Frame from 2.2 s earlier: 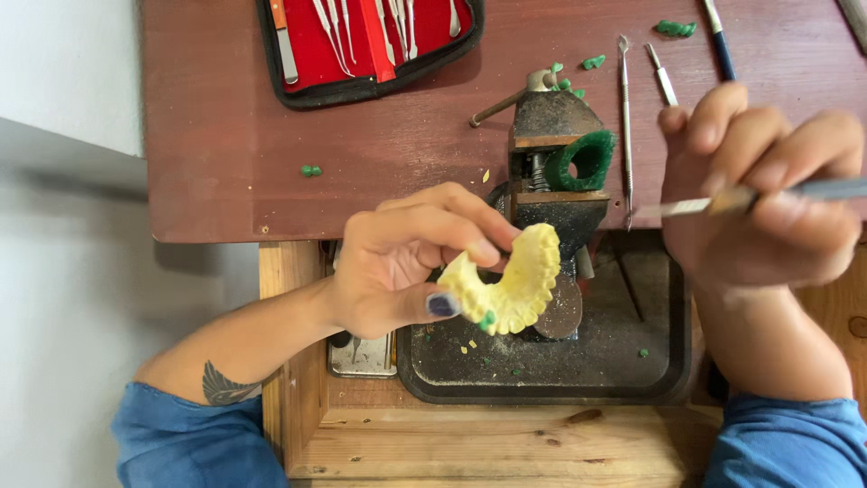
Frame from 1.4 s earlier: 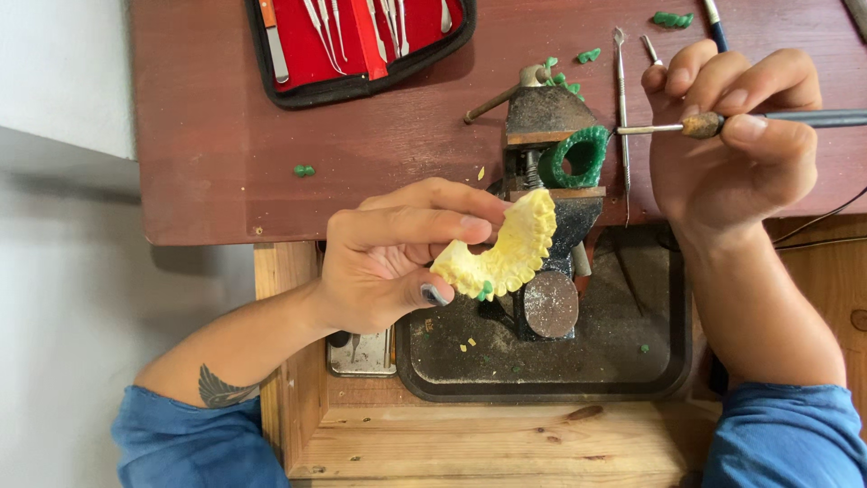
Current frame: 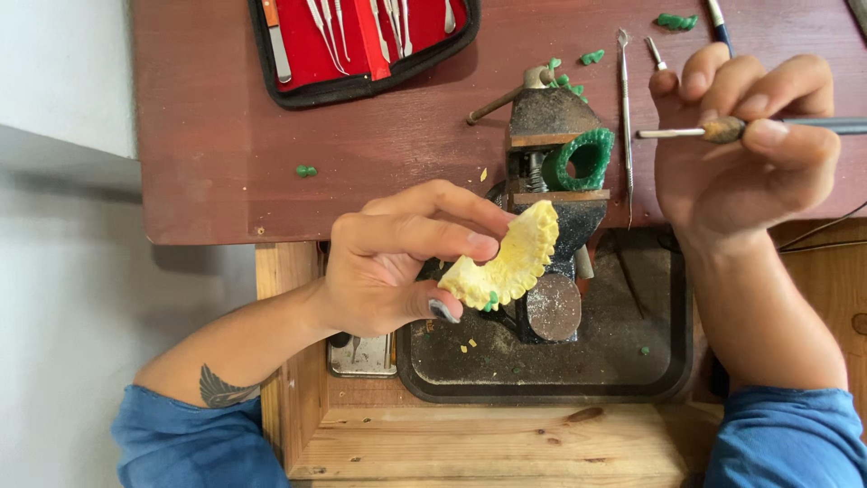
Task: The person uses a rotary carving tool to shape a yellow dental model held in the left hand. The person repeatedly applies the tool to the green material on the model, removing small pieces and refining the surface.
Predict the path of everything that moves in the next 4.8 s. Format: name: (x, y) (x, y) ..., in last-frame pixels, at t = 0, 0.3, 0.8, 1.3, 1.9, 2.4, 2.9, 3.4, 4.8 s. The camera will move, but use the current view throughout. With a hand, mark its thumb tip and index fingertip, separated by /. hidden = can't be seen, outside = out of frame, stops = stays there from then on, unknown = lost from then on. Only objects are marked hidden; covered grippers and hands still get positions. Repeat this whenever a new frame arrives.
yellow dental model: (509, 266) (514, 267) (514, 270) (513, 268) (505, 249) stops
electric carving pen with gray handle: (769, 127) (707, 264) (660, 285) (665, 285) (687, 279) (675, 281) (671, 281) (670, 280) (771, 216)
left hand: (453, 311)/(483, 246) (457, 317)/(487, 257) (463, 327)/(487, 267) (464, 338)/(484, 280) (476, 321)/(453, 182) (469, 320)/(471, 194) (467, 318)/(468, 196) (471, 321)/(469, 195) (477, 306)/(470, 205)
right hand: (758, 137)/(755, 119) (702, 282)/(702, 256) (643, 297)/(650, 282) (649, 294)/(655, 283) (676, 284)/(682, 273) (662, 290)/(670, 271) (659, 292)/(666, 273) (655, 285)/(666, 271) (760, 240)/(764, 211)

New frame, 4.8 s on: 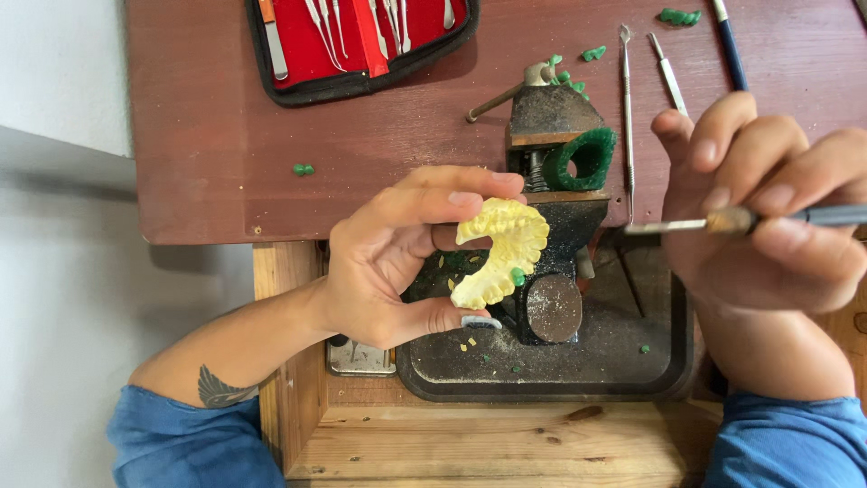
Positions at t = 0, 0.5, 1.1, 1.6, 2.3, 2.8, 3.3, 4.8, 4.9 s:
electric carving pen with gray handle: (778, 218) (769, 140) (755, 137) (756, 138) (756, 137) (757, 137) (758, 136) (675, 290) (676, 292)
left hand: (477, 310)/(471, 207) (472, 306)/(473, 208) (476, 318)/(461, 180) (476, 324)/(457, 181) (467, 321)/(455, 162) (467, 325)/(452, 162) (472, 330)/(454, 172) (473, 343)/(467, 179) (473, 341)/(467, 177)
right hand: (767, 242)/(771, 213) (756, 152)/(756, 130) (744, 148)/(747, 126) (744, 147)/(747, 126) (744, 148)/(747, 126) (745, 144)/(748, 124) (746, 142)/(748, 125) (666, 305)/(670, 293) (666, 305)/(670, 293)

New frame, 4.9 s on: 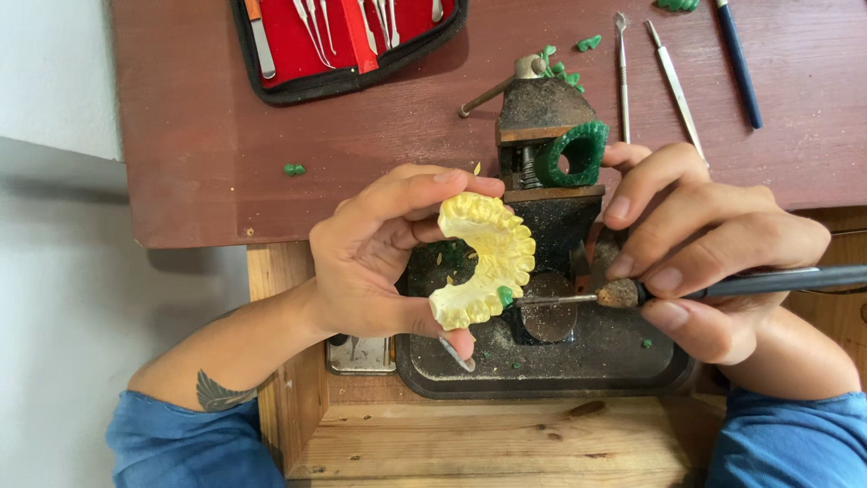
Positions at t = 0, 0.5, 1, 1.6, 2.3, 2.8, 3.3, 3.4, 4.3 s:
left hand: (463, 344)/(453, 177) (461, 345)/(451, 179) (461, 347)/(451, 180) (463, 345)/(453, 183) (470, 343)/(456, 192) stops
right hand: (660, 305)/(665, 292) (658, 304)/(662, 291) (658, 303)/(660, 290) (656, 300)/(661, 283) (669, 291)/(681, 271) (658, 291)/(667, 271) (658, 291)/(670, 272) stops

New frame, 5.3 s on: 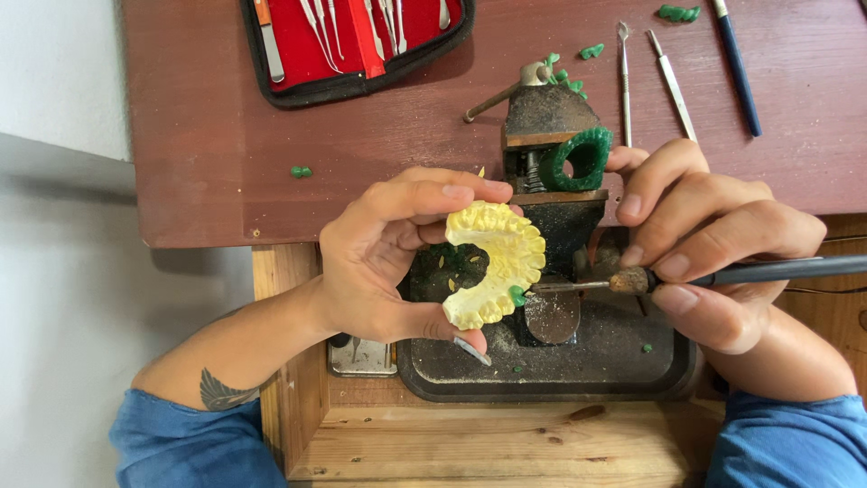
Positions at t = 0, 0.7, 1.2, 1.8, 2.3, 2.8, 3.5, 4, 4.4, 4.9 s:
yellow dental model: (504, 263) (499, 267) (502, 281) (501, 287) (480, 272) (492, 278) (484, 284) (489, 288) (494, 300) (499, 291)
electric carving pen with gray handle: (681, 278) (747, 211) (756, 144) stops
left hand: (472, 346)/(460, 199) (476, 342)/(458, 216) (492, 326)/(469, 277) (485, 326)/(482, 289) (484, 322)/(445, 241) (477, 333)/(480, 299) (448, 280)/(472, 251) (464, 278)/(476, 214) (469, 298)/(489, 255) (473, 292)/(486, 249)
right hand: (667, 289)/(678, 273) (733, 231)/(732, 207) (744, 161)/(741, 139) (739, 161)/(738, 137) (738, 147)/(737, 131) stops

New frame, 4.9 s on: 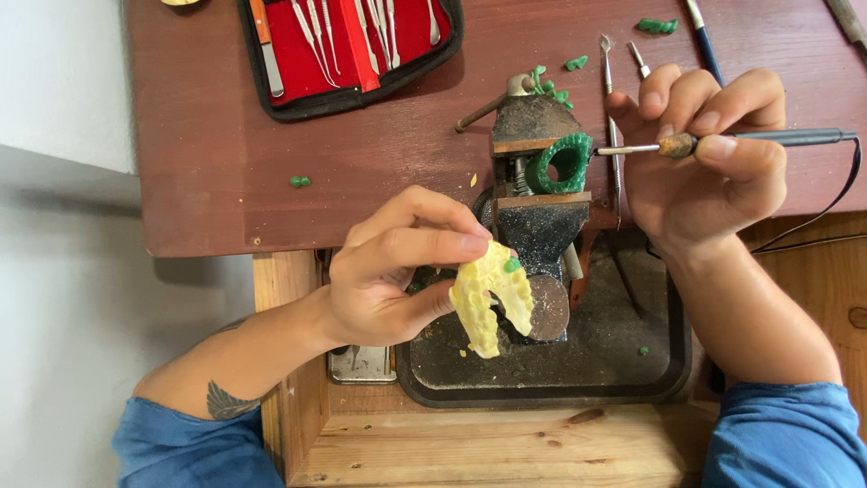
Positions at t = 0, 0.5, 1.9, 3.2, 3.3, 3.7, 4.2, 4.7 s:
electric carving pen with gray handle: (725, 142) (733, 175) (656, 261) (667, 254) stops
right hand: (711, 149)/(710, 134) (718, 187)/(715, 164) (640, 268)/(648, 254) (655, 264)/(659, 249) stops

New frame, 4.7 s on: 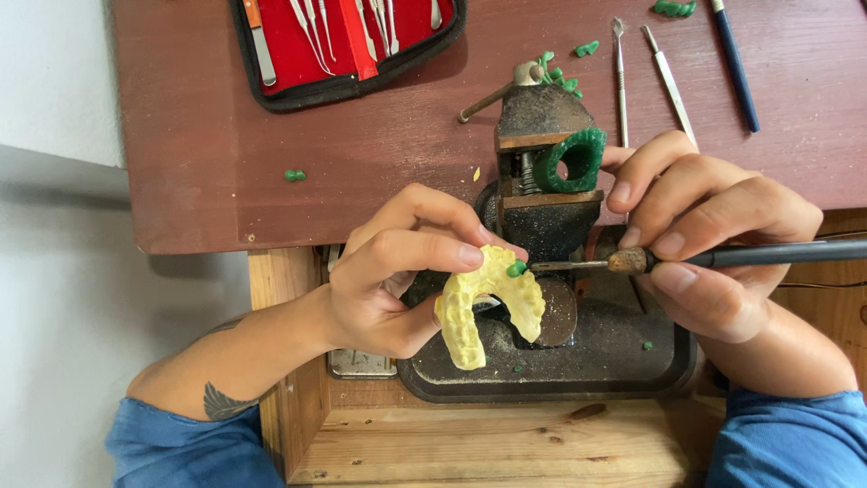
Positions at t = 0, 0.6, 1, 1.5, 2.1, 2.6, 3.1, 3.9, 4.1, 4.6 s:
yellow dental model: (485, 290) (484, 291) (483, 291) (481, 291) (474, 279) (471, 283) (452, 281) (475, 312) (474, 315) (491, 328)
electric carving pen with gray handle: (681, 258) (683, 258) (686, 258) (689, 256) (741, 224) (756, 157) (749, 142) stops
left hand: (476, 284)/(470, 261) (474, 284)/(472, 261) (477, 282)/(472, 259) (476, 281)/(470, 257) (470, 288)/(481, 259) (460, 287)/(473, 268) (457, 282)/(457, 257) (459, 292)/(476, 268) (462, 298)/(479, 281) (463, 303)/(476, 264)
right hand: (670, 268)/(671, 252) (670, 268)/(672, 252) (673, 267)/(678, 251) (674, 265)/(678, 249) (731, 246)/(730, 216) (746, 173)/(742, 150) (738, 150)/(738, 133) stops

